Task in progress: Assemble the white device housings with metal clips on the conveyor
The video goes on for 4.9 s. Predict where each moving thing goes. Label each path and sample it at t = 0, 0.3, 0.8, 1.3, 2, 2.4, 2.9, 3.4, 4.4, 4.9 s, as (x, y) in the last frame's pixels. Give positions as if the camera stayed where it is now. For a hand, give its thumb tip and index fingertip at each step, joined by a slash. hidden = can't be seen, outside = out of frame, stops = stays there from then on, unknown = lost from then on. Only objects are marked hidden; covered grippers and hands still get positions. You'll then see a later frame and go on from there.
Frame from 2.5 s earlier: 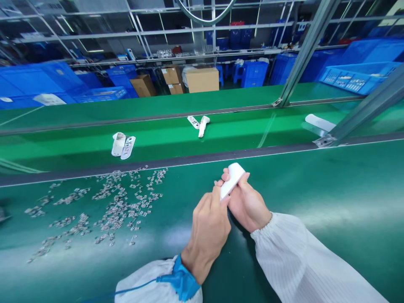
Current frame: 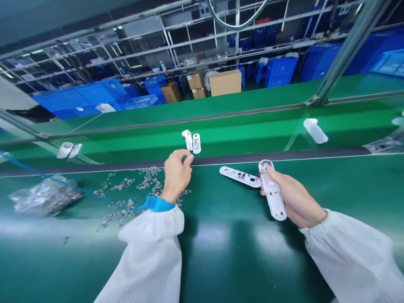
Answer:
white device housing: (270, 189) (269, 186) (271, 181) (270, 192) (261, 185) (255, 178) (253, 174) (255, 182) (262, 184) (240, 130)
left hand: (191, 156)/(193, 157) (244, 186)/(251, 188) (271, 213)/(277, 219) (238, 183)/(242, 170) (250, 191)/(253, 176) (251, 192)/(251, 171) (252, 195)/(248, 174) (253, 194)/(251, 185) (274, 213)/(273, 211) (239, 190)/(239, 181)
right hand: (263, 167)/(259, 176) (270, 161)/(260, 173) (272, 160)/(264, 174) (269, 161)/(255, 175) (267, 165)/(254, 177) (259, 173)/(248, 165) (256, 173)/(247, 168) (271, 165)/(253, 167) (255, 175)/(265, 171) (246, 130)/(247, 129)

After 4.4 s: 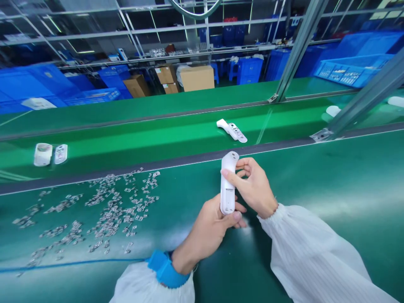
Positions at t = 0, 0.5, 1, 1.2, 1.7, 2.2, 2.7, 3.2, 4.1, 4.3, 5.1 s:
white device housing: (229, 183) (203, 126) (287, 122) stops
white device housing: (232, 130) (232, 130) (233, 109) (221, 146) (225, 186) (219, 186) (217, 177) (213, 181) (221, 181) (213, 189) (212, 194)
left hand: (242, 210)/(242, 208) (209, 192)/(210, 182) (203, 189)/(204, 177) (193, 180)/(174, 163) (221, 194)/(215, 183) (216, 194)/(217, 179) (221, 195)/(219, 170) (208, 180)/(215, 175) (218, 194)/(219, 185) (207, 184)/(215, 214) (214, 187)/(223, 201)
right hand: (223, 174)/(234, 169) (216, 128)/(217, 127) (233, 116)/(239, 107) (220, 131)/(220, 137) (231, 158)/(225, 171) (229, 165)/(216, 178) (227, 170)/(216, 168) (220, 175)/(218, 172) (240, 162)/(220, 165) (230, 169)/(215, 168) (218, 177)/(215, 176)

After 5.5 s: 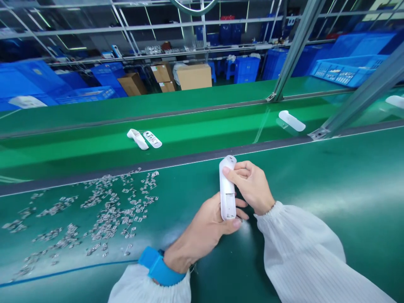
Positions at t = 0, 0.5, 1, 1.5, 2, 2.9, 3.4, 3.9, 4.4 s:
white device housing: (228, 187) (216, 133) (224, 132) (269, 123) stops
white device housing: (144, 139) (144, 139) (167, 153) (212, 182) (230, 183) (217, 175) (217, 177) (219, 179) (208, 186)
left hand: (245, 217)/(244, 203) (196, 184)/(199, 177) unknown
right hand: (223, 170)/(232, 170) (227, 139)/(226, 134) (231, 142)/(232, 136) (229, 148)/(215, 155) (235, 157)/(231, 173) (227, 169)/(217, 167) (232, 162)/(218, 165) (239, 159)/(224, 162) (225, 171)/(212, 175)

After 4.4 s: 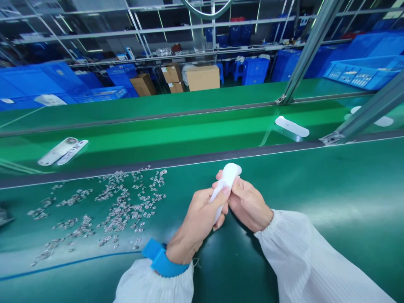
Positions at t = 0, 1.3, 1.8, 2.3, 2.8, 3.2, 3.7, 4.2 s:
white device housing: (224, 187) (243, 125) (240, 137) stops
white device housing: (63, 151) (63, 151) (63, 151) (63, 151) (63, 151) (63, 151) (63, 151) (135, 143)
left hand: (227, 183)/(226, 208) (223, 189)/(224, 186) (199, 190)/(193, 176) (153, 203)/(150, 183) (162, 178)/(162, 178) (166, 174)/(163, 169) (150, 175)/(147, 172) (136, 145)/(130, 145)
right hand: (234, 173)/(220, 176) (244, 135)/(243, 129) (242, 160)/(246, 150) (221, 181)/(223, 172) (221, 185)/(221, 181) (223, 185)/(222, 182) stops

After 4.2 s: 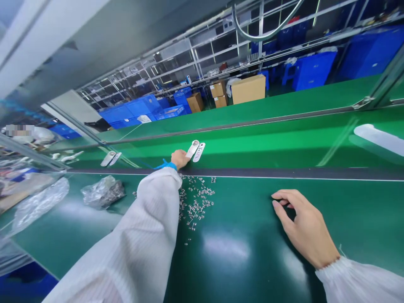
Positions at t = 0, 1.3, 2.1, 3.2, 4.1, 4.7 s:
white device housing: (195, 151) (301, 223) (279, 235) (302, 210) (296, 211) (300, 215)
left hand: (192, 151)/(188, 151) (281, 224)/(285, 221) (192, 241)/(190, 245) (297, 234)/(307, 242) (266, 208)/(259, 201) (281, 217)/(284, 203)
right hand: (277, 202)/(274, 198) (298, 215)/(277, 197) (272, 198)/(272, 211) (302, 183)/(287, 194) (304, 184)/(285, 200) (306, 183)/(287, 203)

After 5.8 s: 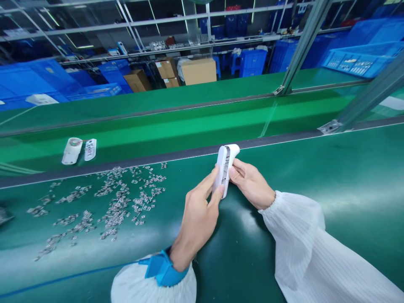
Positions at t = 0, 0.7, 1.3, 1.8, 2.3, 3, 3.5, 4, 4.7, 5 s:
white device housing: (225, 170) (219, 174) (223, 175) (217, 175) (218, 177) (237, 131) (250, 123) (285, 115) stops
white device housing: (78, 151) (78, 151) (78, 151) (78, 151) (78, 151) (78, 151) (78, 151) (132, 155) (245, 164) (252, 169)
left hand: (223, 186)/(220, 165) (213, 172)/(227, 171) (226, 185)/(227, 179) (217, 180)/(221, 191) (226, 181)/(228, 188) (221, 185)/(221, 176) (203, 184)/(209, 178) unknown
right hand: (228, 167)/(218, 161) (226, 164)/(222, 159) (243, 154)/(224, 157) (239, 156)/(222, 160) (226, 167)/(217, 168) (236, 146)/(236, 144) (248, 147)/(251, 136) (234, 168)/(233, 162) (248, 150)/(236, 153) (247, 152)/(241, 162)

